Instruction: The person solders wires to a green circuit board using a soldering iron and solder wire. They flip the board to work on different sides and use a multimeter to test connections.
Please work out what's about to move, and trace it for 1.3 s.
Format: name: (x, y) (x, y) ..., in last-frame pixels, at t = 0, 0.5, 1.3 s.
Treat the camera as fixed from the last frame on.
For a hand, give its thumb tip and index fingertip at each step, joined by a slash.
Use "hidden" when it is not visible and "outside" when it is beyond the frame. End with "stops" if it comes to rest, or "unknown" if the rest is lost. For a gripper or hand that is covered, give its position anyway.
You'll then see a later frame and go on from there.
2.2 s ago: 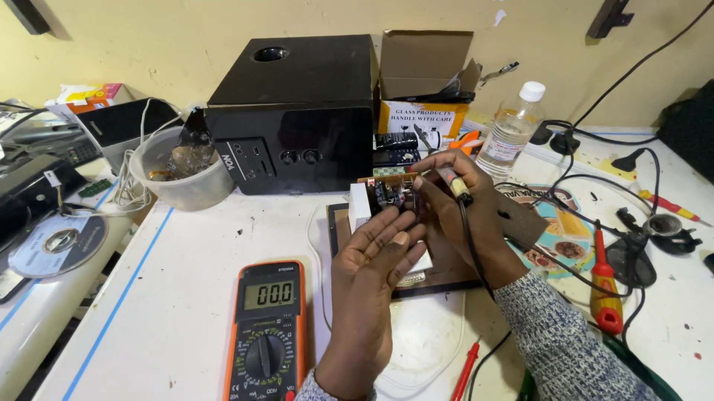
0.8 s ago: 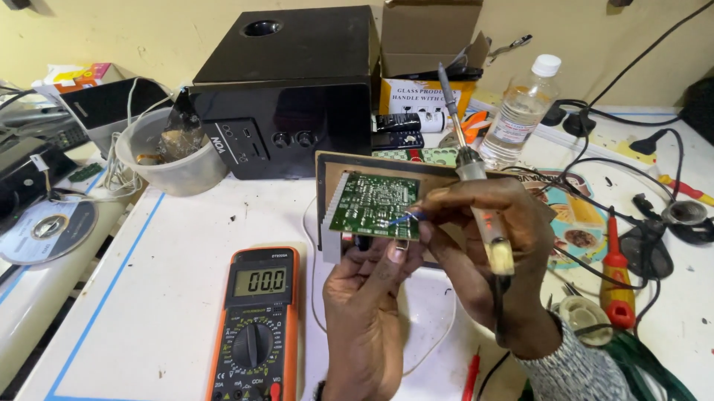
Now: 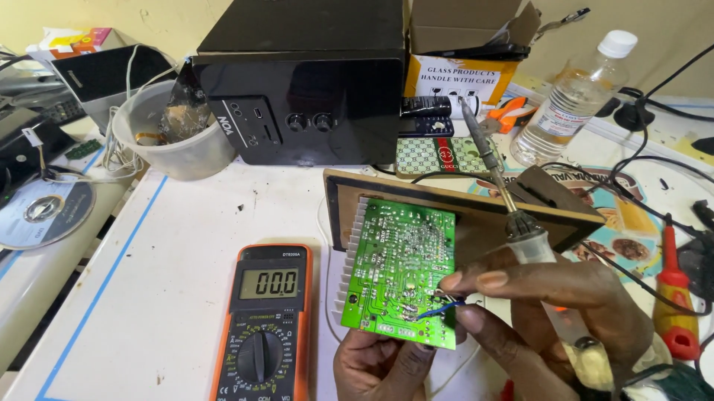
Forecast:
left hand: (434, 334)/(416, 299) (449, 336)/(428, 305) (439, 335)/(413, 295)
right hand: (466, 314)/(479, 284) (474, 304)/(499, 279) (466, 292)/(488, 270)

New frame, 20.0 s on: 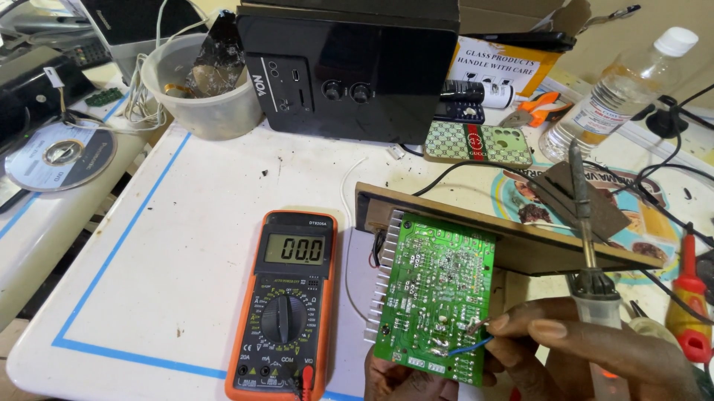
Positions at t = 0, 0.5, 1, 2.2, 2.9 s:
green circuit board mounted on a brown panel: hidden hidden (483, 154) (497, 118) (495, 190)
soldering iron with clear handle: (597, 301) (595, 278) (606, 102) (592, 114) (670, 155)
right hand: (581, 376)/(547, 325) (571, 364)/(531, 308) (547, 136)/(564, 134) (554, 139)/(570, 103) (584, 204)/(622, 176)

